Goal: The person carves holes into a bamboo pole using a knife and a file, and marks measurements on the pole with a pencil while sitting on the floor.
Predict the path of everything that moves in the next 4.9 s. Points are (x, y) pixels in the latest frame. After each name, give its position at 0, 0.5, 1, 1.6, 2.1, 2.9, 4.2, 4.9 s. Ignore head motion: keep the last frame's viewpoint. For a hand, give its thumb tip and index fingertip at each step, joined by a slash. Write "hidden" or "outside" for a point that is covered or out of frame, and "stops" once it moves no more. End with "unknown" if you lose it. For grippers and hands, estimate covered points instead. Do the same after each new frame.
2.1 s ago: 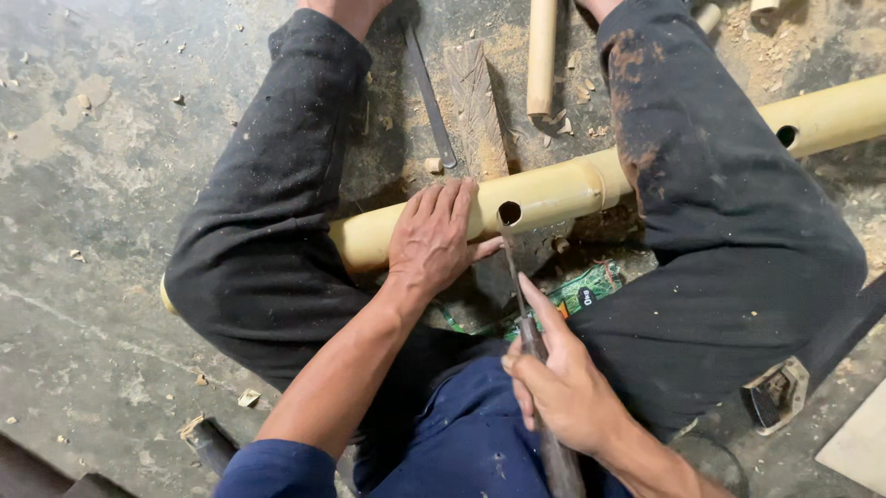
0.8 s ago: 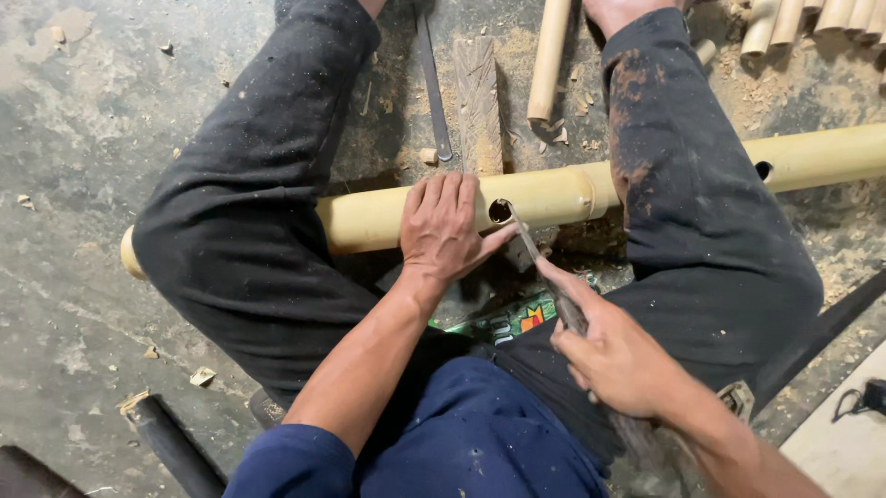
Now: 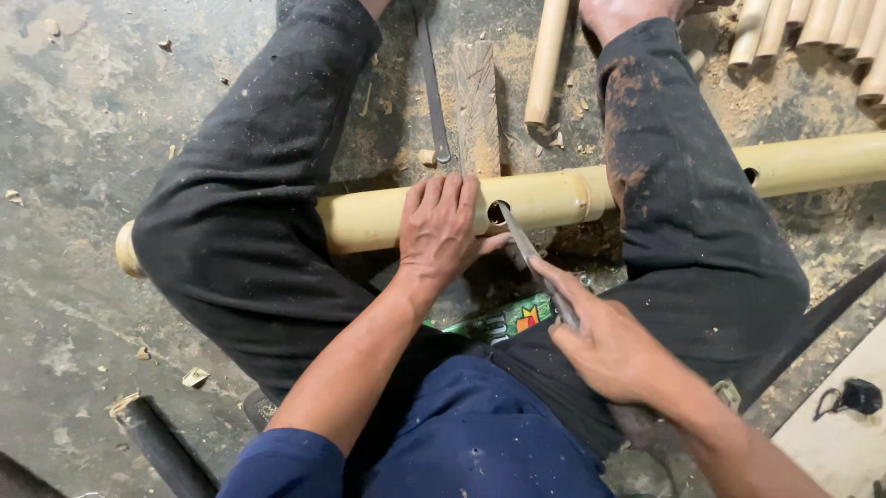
knife with dark wooden handle: (570, 315) (547, 341) outside outside (871, 236) (877, 231) (867, 230) (871, 220)
short thin bamboo tube: (552, 35) (552, 35) (552, 35) (583, 12) (372, 41) (476, 132) (476, 80) (471, 245)
left hand: (503, 237)/(469, 187) (475, 232)/(473, 188) (561, 157)/(550, 108) (577, 90)/(562, 91) (503, 197)/(480, 157) (531, 232)/(520, 189) (472, 169)/(482, 190) (431, 364)/(415, 335)
right hand: (556, 333)/(530, 263) (533, 349)/(532, 287) outside (882, 222)/outside (857, 235)/(861, 228) (863, 250)/(877, 228) (852, 238)/outside outside/(857, 218)

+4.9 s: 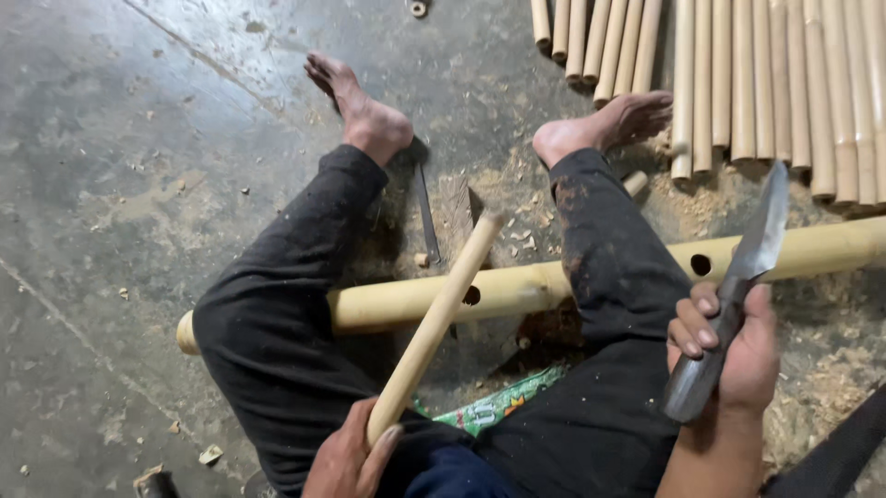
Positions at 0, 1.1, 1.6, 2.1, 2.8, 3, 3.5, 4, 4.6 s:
knife with dark wooden handle: (732, 290) (562, 342) (521, 328) (523, 332) (515, 352) (517, 353) stops
short thin bamboo tube: (435, 325) (450, 383) (399, 381) (396, 392) (397, 383) (398, 379) (394, 364) stops
left hand: (396, 430)/(387, 405) (469, 398)/(471, 368) (404, 386)/(411, 400) (453, 337)/(444, 331) (461, 314)/(454, 341) stops
right hand: (759, 287)/(722, 290) (553, 345)/(556, 321) (515, 335)/(523, 304) (514, 341)/(518, 341) (503, 361)/(523, 370) (505, 362)/(525, 371) (508, 364)/(527, 371) (511, 365)/(526, 366) (511, 363)/(532, 372)

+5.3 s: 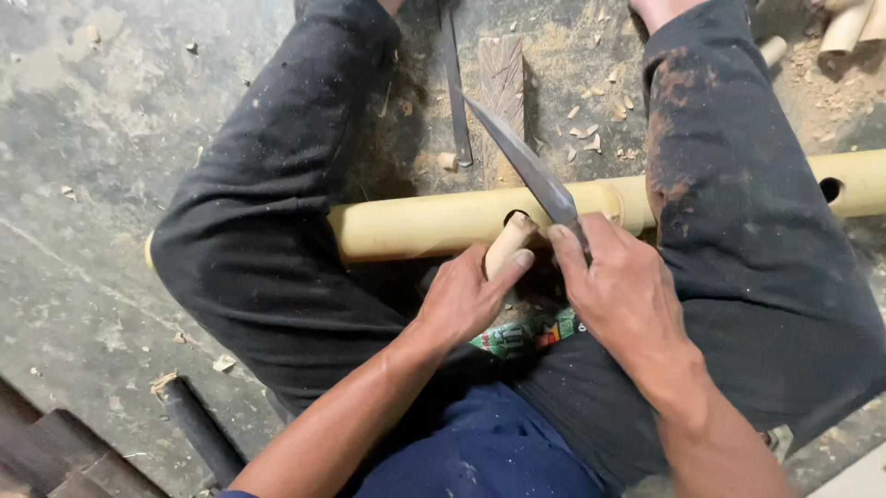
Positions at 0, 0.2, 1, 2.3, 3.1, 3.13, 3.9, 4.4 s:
knife with dark wooden handle: (576, 228) (584, 291) (566, 276) (577, 322) (565, 291) (564, 291) (853, 292) (836, 275)
short thin bamboo tube: (446, 332) (446, 333) (439, 336) (434, 351) (440, 370) (442, 374) (533, 473) (540, 352)
left hand: (521, 261)/(498, 279) (533, 273)/(505, 269) (515, 246)/(496, 276) (529, 282)/(509, 291) (517, 244)/(506, 296) (517, 244)/(507, 300) outside/(563, 348) (614, 301)/(500, 320)
right hand: (552, 241)/(574, 248) (567, 305)/(592, 310) (546, 274)/(564, 274) (562, 333)/(577, 340) (553, 285)/(565, 282) (553, 280)/(564, 282) outside/(807, 282) (881, 284)/(778, 268)

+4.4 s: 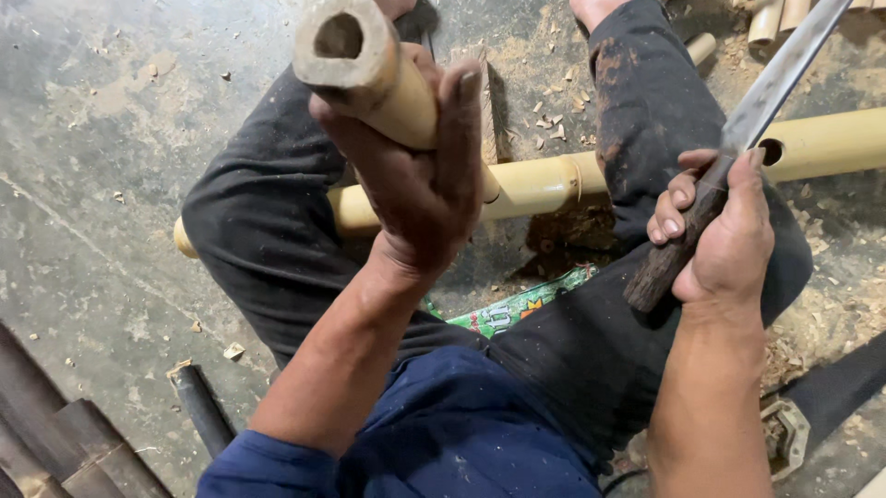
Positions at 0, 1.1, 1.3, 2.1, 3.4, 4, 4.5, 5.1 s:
knife with dark wooden handle: (725, 159) (740, 173) (628, 234) (588, 253) (506, 260) (480, 272) (477, 270) (537, 261)
short thin bamboo tube: (415, 111) (551, 50) stops
left hand: (467, 82)/(384, 83) (519, 95)/(502, 83) (479, 183)/(454, 137) (500, 207)/(455, 169) (478, 208)/(452, 167) (473, 213)/(448, 160) (479, 218)/(448, 159) (445, 184)/(451, 169)
right hand: (756, 156)/(685, 167) (745, 178)/(704, 146) (599, 243)/(605, 207) (585, 269)/(536, 223) (497, 270)/(489, 214) (457, 288)/(484, 224) (461, 267)/(484, 221) (524, 280)/(512, 222)

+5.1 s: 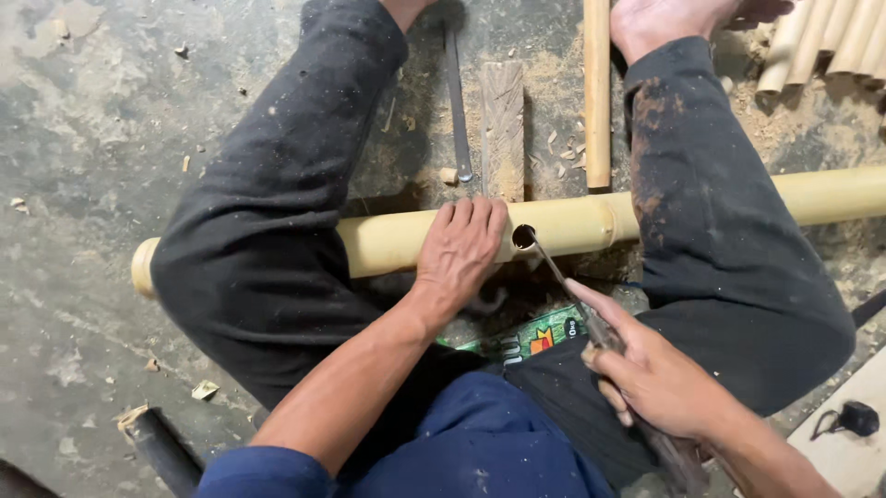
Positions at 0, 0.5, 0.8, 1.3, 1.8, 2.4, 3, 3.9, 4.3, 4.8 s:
knife with dark wooden handle: (602, 332) (629, 322) (571, 363) (671, 292) (663, 166) (633, 139) (579, 158) (637, 193) (658, 214) (747, 341)
left hand: (482, 226)/(490, 210) (541, 246)/(495, 220) (530, 273)/(501, 208) (565, 318)/(517, 216) (581, 274)/(530, 202) (581, 268)/(530, 200) (574, 263)/(528, 218) (566, 262)/(547, 232) (576, 280)/(522, 206) (579, 175)/(573, 167)
right hand: (594, 356)/(565, 280) (623, 345)/(558, 275) (558, 360)/(553, 300) (727, 321)/(718, 280) (841, 59)/(797, 77) (744, 14)/(716, 74) (620, 24)/(634, 15) (726, 80)/(750, 87) (749, 149)/(728, 160) outside/(840, 439)

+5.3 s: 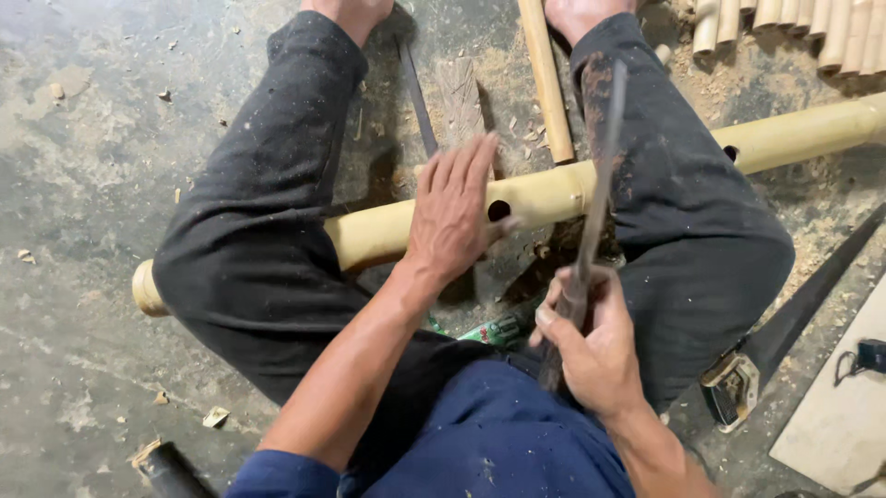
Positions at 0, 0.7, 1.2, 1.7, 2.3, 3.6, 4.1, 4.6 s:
knife with dark wooden handle: (577, 284) (539, 328) (565, 302) (590, 274) (685, 263) (816, 241) (880, 242) (842, 277)
short thin bamboo tube: (543, 62) (543, 62) (543, 62) (543, 62) (543, 62) (555, 25) (531, 7) (417, 95)
left hand: (526, 219)/(499, 139) (517, 230)/(472, 178) (523, 219)/(474, 177) (525, 208)/(473, 169) (508, 230)/(485, 189) (588, 117)/(551, 103) (529, 84)/(552, 85) (540, 207)/(516, 179)
right hand: (545, 305)/(556, 268) (517, 336)/(522, 264) (553, 324)/(536, 243) (577, 291)/(550, 229) (673, 290)/(647, 225) (843, 266)/(772, 194) outside/(845, 179) (861, 299)/(820, 215)

